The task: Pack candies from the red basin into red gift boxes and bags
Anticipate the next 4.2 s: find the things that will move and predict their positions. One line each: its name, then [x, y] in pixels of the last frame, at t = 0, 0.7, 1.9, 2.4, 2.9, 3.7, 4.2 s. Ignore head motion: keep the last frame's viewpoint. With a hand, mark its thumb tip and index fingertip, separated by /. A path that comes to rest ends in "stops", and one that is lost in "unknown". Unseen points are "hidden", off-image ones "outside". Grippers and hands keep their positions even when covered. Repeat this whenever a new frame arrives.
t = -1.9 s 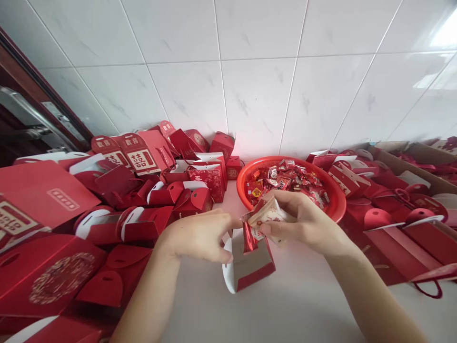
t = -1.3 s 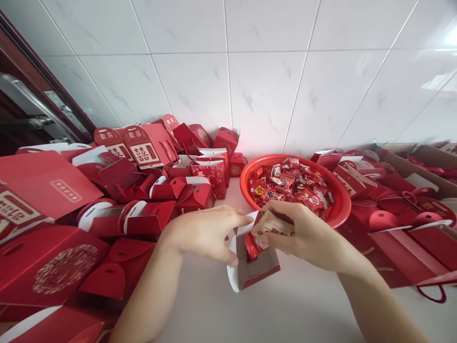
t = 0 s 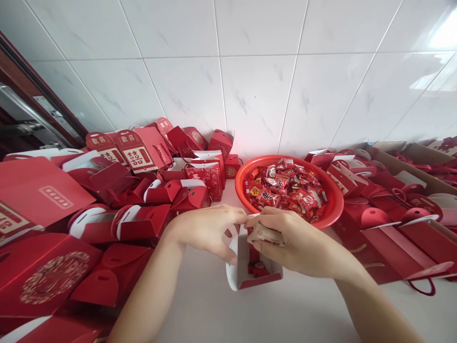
small red gift box: [256, 260] [254, 260] [244, 258] [242, 251] [240, 262] [245, 273] [243, 266]
beige snack packets: [266, 234] [264, 229] [241, 263] [233, 262] [233, 262] hidden hidden
left hand: [235, 265]/[250, 239] [237, 266]/[258, 234] [228, 266]/[248, 230] [228, 248]/[241, 216] [225, 257]/[211, 249] [249, 279]/[248, 264] [237, 260]/[228, 241]
right hand: [261, 243]/[263, 251] [261, 238]/[255, 228] [258, 259]/[257, 274] [263, 266]/[248, 252] [263, 255]/[262, 262] [262, 257]/[258, 233] [261, 255]/[254, 254]

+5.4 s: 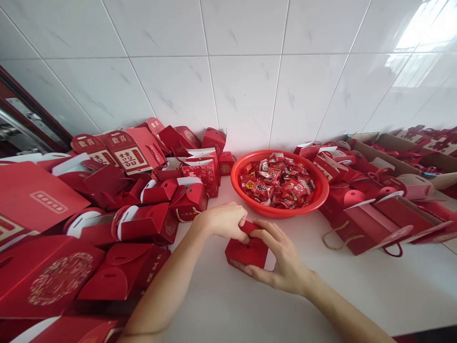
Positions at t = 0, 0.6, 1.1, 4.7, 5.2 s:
red gift box with gold emblem: [214, 141] [214, 141] [214, 141] [216, 139] [219, 125]
left hand: [247, 244]/[236, 229] [249, 237]/[237, 230] [250, 233]/[238, 230] [210, 142]/[211, 137] [217, 119]/[215, 117]

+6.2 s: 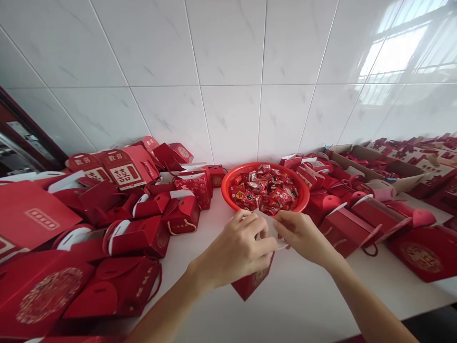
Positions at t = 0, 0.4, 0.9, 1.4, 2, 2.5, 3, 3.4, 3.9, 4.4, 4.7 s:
red gift box with gold emblem: [253, 267] [257, 244] [247, 250] [248, 256] [249, 254] [249, 247] [242, 244] stops
left hand: [269, 245]/[266, 251] [245, 248]/[242, 264] [255, 272]/[241, 237] [252, 284]/[248, 233] [251, 281]/[248, 227] [252, 265]/[258, 230] [252, 212]/[258, 206] [253, 213]/[255, 207] [253, 217]/[256, 209] [255, 214]/[255, 207] [251, 190]/[251, 185]
right hand: [272, 221]/[285, 234] [274, 223]/[282, 236] [249, 245]/[258, 241] [257, 259]/[257, 231] [258, 261]/[262, 237] [274, 209]/[272, 210] [264, 182]/[262, 185] [265, 185]/[264, 187] [264, 187]/[263, 189] [265, 177]/[263, 181] [265, 171]/[263, 175]

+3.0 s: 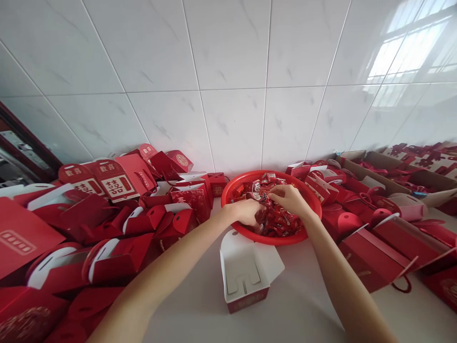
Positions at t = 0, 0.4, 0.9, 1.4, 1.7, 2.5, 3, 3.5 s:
left hand: [255, 229]/[262, 221] [256, 230]/[259, 221] [257, 234]/[260, 223] [258, 231]/[259, 222] [254, 202]/[255, 197] [257, 202]/[266, 190] [256, 189]/[259, 184] [256, 197]/[259, 187]
right hand: [269, 194]/[267, 198] [270, 198]/[269, 200] [270, 199]/[268, 201] [270, 189]/[268, 193] [271, 182]/[268, 186] [271, 180]/[276, 186] [271, 186]/[270, 182] [268, 187]/[268, 185]

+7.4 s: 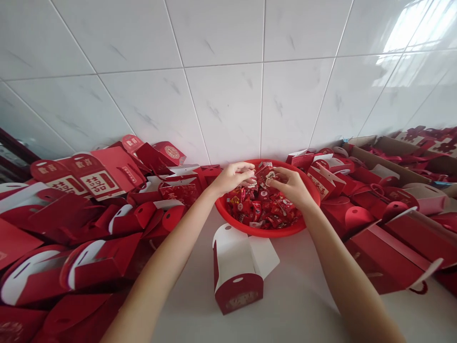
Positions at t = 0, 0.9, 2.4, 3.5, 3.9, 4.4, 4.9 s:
red candy packet with round label: hidden hidden [269, 178] [269, 183] [263, 187] [251, 191] [250, 194]
dark red candy packet with white label: hidden hidden hidden [282, 180] [280, 183] [270, 197] [273, 247]
small red and yellow candy: hidden hidden hidden [249, 185] [243, 192] [234, 192] [235, 193]
left hand: [257, 177]/[258, 173] [252, 192]/[248, 192] [241, 197]/[256, 198] [247, 186]/[251, 183] [250, 200]/[242, 181] [237, 191]/[232, 181] [238, 187]/[236, 187]
right hand: [266, 180]/[266, 173] [268, 176]/[272, 175] [267, 175]/[270, 171] [267, 178]/[269, 179] [262, 184]/[266, 178] [250, 189]/[258, 180] [245, 194]/[251, 185]

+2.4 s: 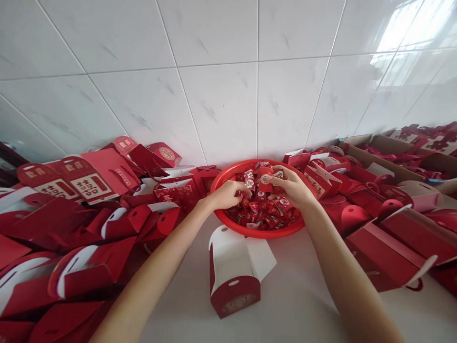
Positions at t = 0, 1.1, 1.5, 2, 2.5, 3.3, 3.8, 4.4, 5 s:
red candy packet with round label: [265, 178] [264, 184] [258, 188] [246, 192] [246, 196] [293, 172] [293, 174] [275, 184] [249, 200]
dark red candy packet with white label: hidden [278, 181] [275, 184] [265, 198] [269, 250] hidden hidden [236, 185] [221, 194]
small red and yellow candy: hidden [245, 186] [238, 194] [229, 193] [231, 195] [273, 174] [271, 174] [255, 184] [238, 226]
left hand: [238, 198]/[252, 199] [242, 187]/[246, 184] [245, 201]/[238, 183] [232, 193]/[226, 182] [233, 189]/[231, 188] unknown
right hand: [262, 176]/[266, 171] [262, 179]/[265, 179] [257, 185]/[261, 179] [244, 191]/[253, 181] [240, 195]/[246, 187] [288, 173]/[288, 159] [289, 174]/[286, 164] [268, 184]/[267, 173] [246, 201]/[245, 188]

